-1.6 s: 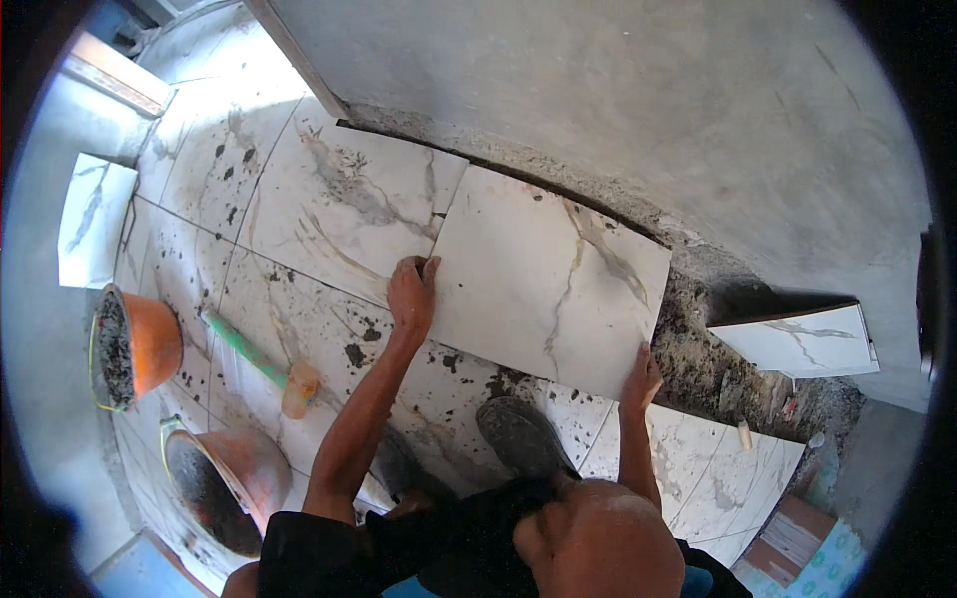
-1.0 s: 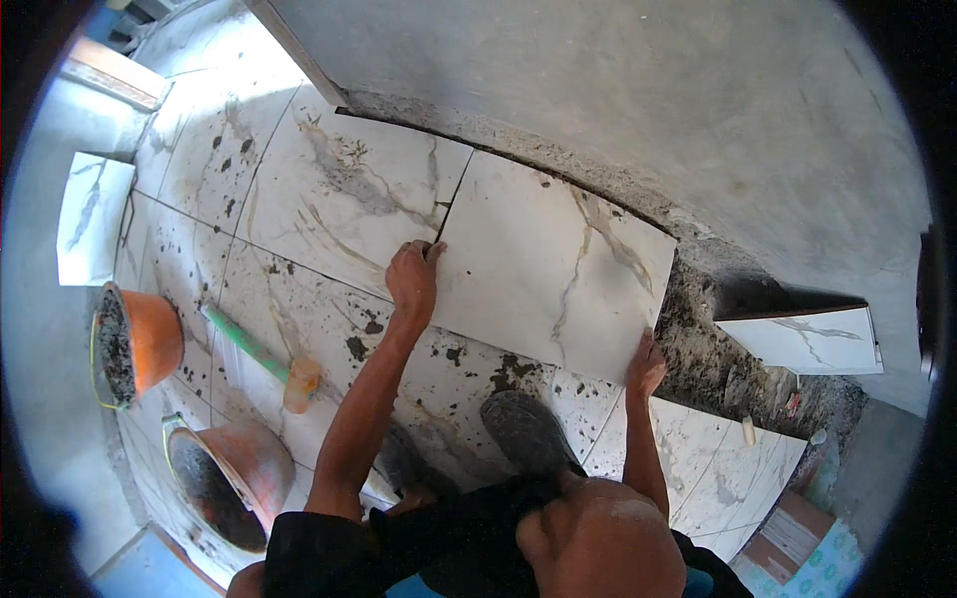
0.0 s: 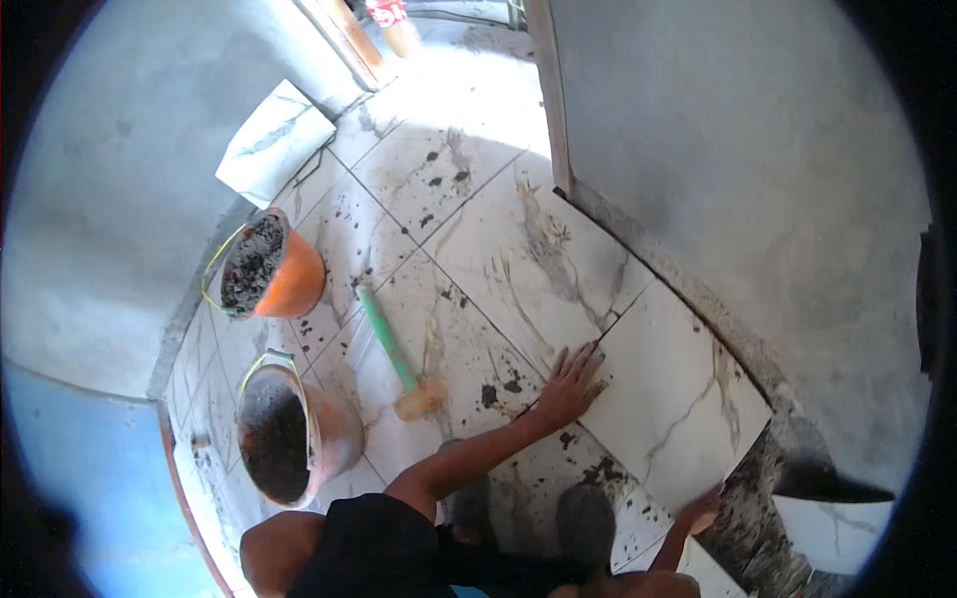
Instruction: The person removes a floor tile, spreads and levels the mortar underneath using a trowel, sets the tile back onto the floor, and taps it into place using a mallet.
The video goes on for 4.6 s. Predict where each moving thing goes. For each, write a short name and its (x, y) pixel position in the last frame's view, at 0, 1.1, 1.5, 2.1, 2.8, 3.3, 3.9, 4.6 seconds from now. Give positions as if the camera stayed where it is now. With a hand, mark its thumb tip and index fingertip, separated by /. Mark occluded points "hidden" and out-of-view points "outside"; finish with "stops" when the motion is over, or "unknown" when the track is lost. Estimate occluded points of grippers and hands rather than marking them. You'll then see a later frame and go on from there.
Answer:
left hand: (600, 384)/(599, 353) (589, 341)/(589, 318) (604, 354)/(596, 325) (595, 347)/(592, 325) (571, 313)/(579, 297) (601, 355)/(612, 325) (607, 373)/(623, 341) (603, 361)/(618, 335)
right hand: (708, 491)/(713, 489) (724, 475)/(714, 483) (704, 463)/(717, 450) (719, 476)/(720, 480) (724, 472)/(707, 483) (721, 476)/(705, 485) (713, 479)/(704, 487) (713, 471)/(702, 485)

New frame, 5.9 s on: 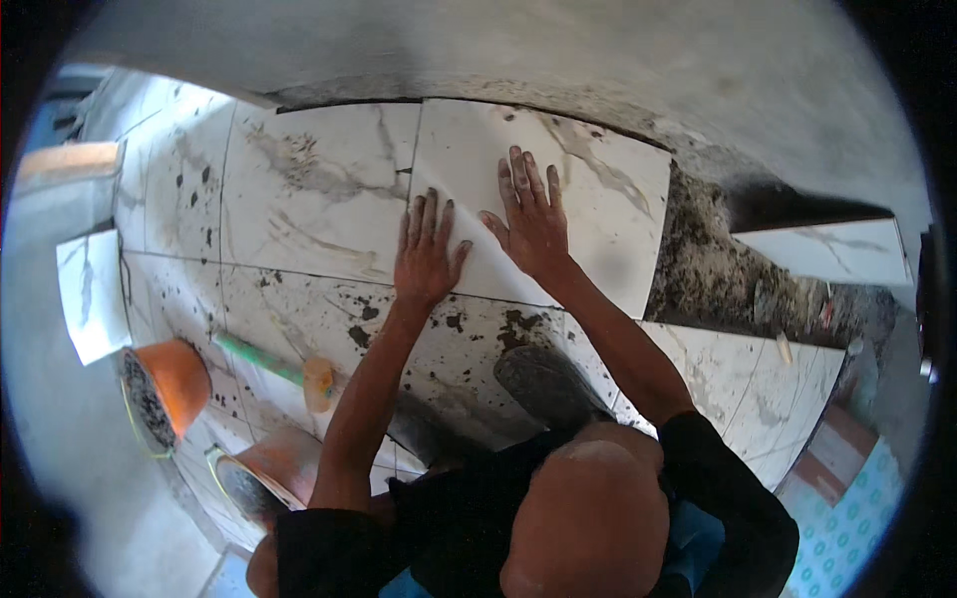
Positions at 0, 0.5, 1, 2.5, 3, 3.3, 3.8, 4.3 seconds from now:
left hand: (466, 242)/(448, 200) (463, 236)/(443, 197) (414, 241)/(375, 217) (439, 227)/(393, 209) (443, 222)/(400, 206) (435, 226)/(391, 210) (433, 222)/(384, 211) (421, 222)/(374, 212)
right hand: (484, 216)/(505, 163) (476, 217)/(491, 171) (457, 196)/(472, 140) (462, 183)/(494, 125) (472, 183)/(495, 140) (476, 194)/(506, 150) (526, 197)/(564, 158) (513, 220)/(553, 180)

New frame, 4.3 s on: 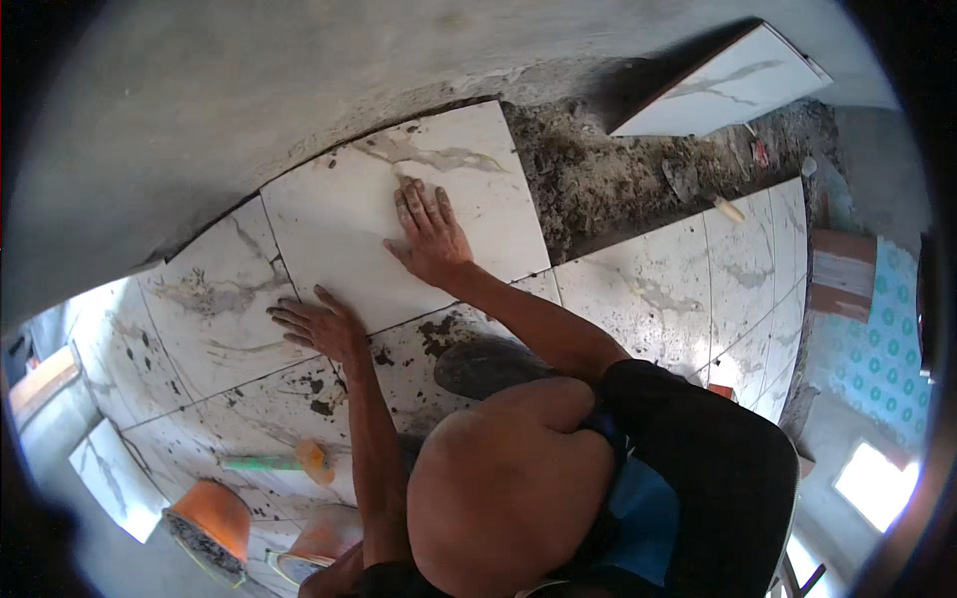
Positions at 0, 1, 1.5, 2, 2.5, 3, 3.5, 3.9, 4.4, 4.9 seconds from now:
left hand: (318, 290)/(280, 301) (314, 296)/(278, 298) (319, 295)/(285, 287) (349, 283)/(311, 262) (350, 281)/(314, 258) (404, 286)/(386, 251) (398, 294)/(381, 257) (414, 292)/(395, 257) (420, 289)/(402, 255) (344, 289)/(311, 271)
right hand: (388, 246)/(402, 192) (396, 249)/(397, 204) (352, 212)/(360, 158) (349, 212)/(359, 155) (386, 216)/(400, 166) (416, 200)/(442, 152) (433, 189)/(463, 145) (427, 164)/(460, 114) (447, 183)/(464, 143) (351, 224)/(341, 174)

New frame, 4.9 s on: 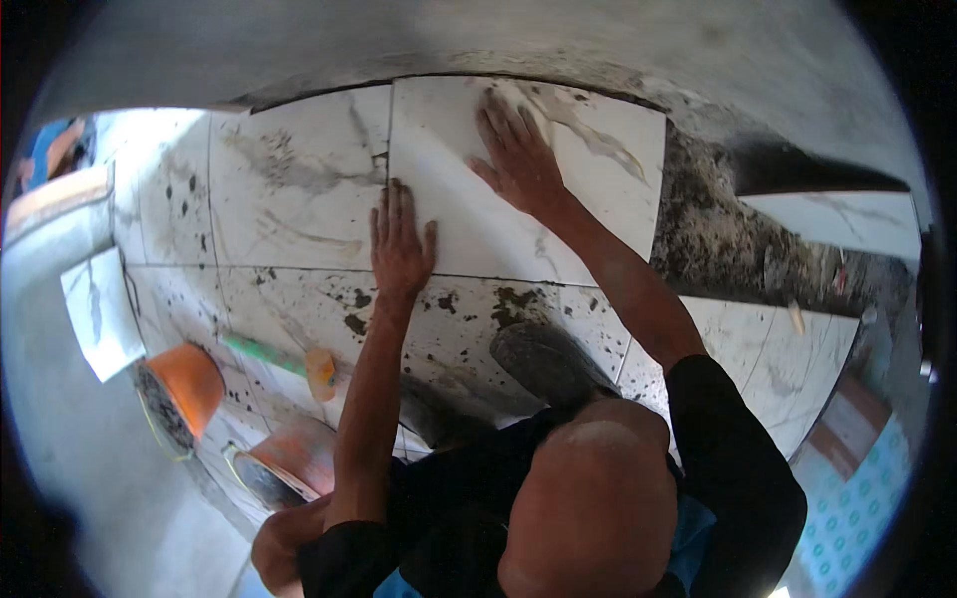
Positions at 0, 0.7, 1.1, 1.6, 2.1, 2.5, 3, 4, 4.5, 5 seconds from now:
left hand: (428, 222)/(403, 190) (430, 225)/(404, 194) (426, 231)/(405, 198) (412, 237)/(390, 205) (421, 229)/(395, 197) (427, 230)/(406, 196) (428, 226)/(407, 192) (443, 219)/(412, 193) (432, 218)/(399, 188) (422, 223)/(395, 193)
right hand: (468, 162)/(481, 110) (463, 164)/(480, 115) (582, 141)/(629, 121) (518, 161)/(562, 125) (428, 175)/(451, 122) (477, 185)/(489, 185) (532, 214)/(556, 221) (300, 201)/(333, 182) (506, 206)/(530, 216) (579, 218)/(597, 234)

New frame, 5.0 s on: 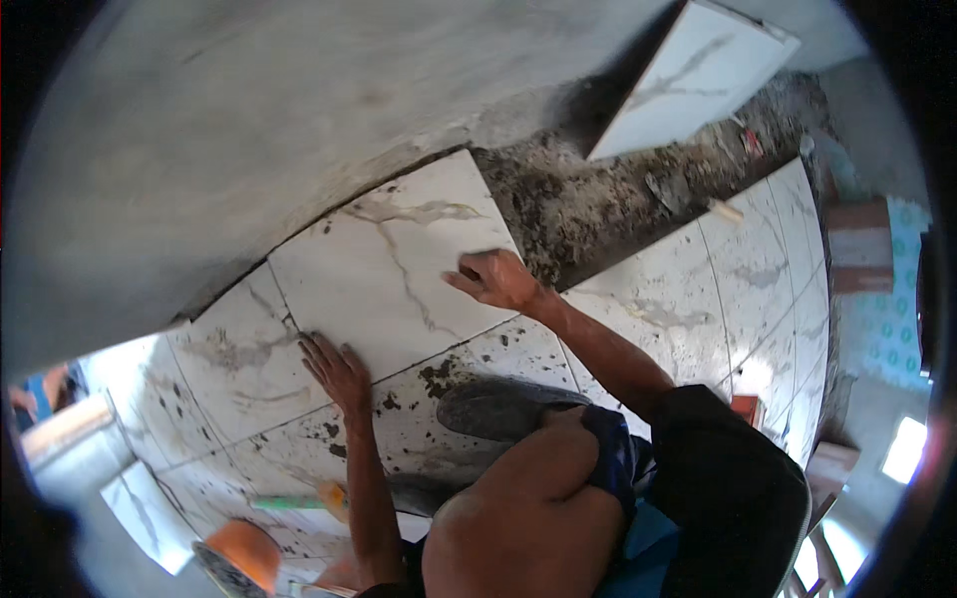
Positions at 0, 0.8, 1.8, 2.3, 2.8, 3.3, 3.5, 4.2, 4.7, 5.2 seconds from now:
left hand: (345, 345)/(313, 333) (340, 353)/(310, 335) (340, 347)/(307, 339) (346, 344)/(311, 340) (325, 344)/(293, 352) (328, 343)/(295, 354) (329, 342)/(296, 348) (424, 293)/(385, 287) (356, 323)/(319, 329) (347, 337)/(311, 341)
right hand: (449, 276)/(476, 278) (318, 315)/(321, 258) (379, 241)/(391, 186) (353, 279)/(354, 227) (352, 273)/(351, 225) (361, 292)/(364, 240) (356, 291)/(362, 236) (410, 263)/(402, 226) (401, 260)/(389, 216) (381, 314)/(382, 266)

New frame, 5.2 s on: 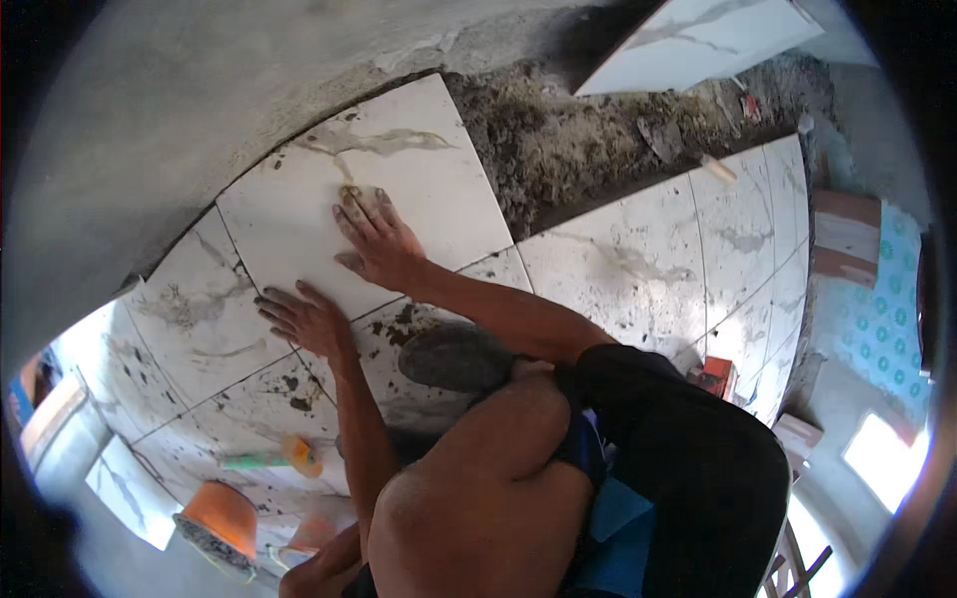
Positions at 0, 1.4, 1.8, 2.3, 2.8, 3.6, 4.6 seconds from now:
left hand: (305, 285)/(267, 291) (369, 251)/(327, 242) (358, 253)/(316, 246) (296, 297)/(264, 314) (302, 294)/(274, 312) (353, 260)/(312, 274) (300, 269)/(262, 278)
right hand: (339, 258)/(339, 206) (382, 140)/(410, 91) (384, 125)/(425, 83) (340, 168)/(359, 112) (335, 185)/(336, 135) (391, 152)/(405, 103) (392, 132)/(421, 80)

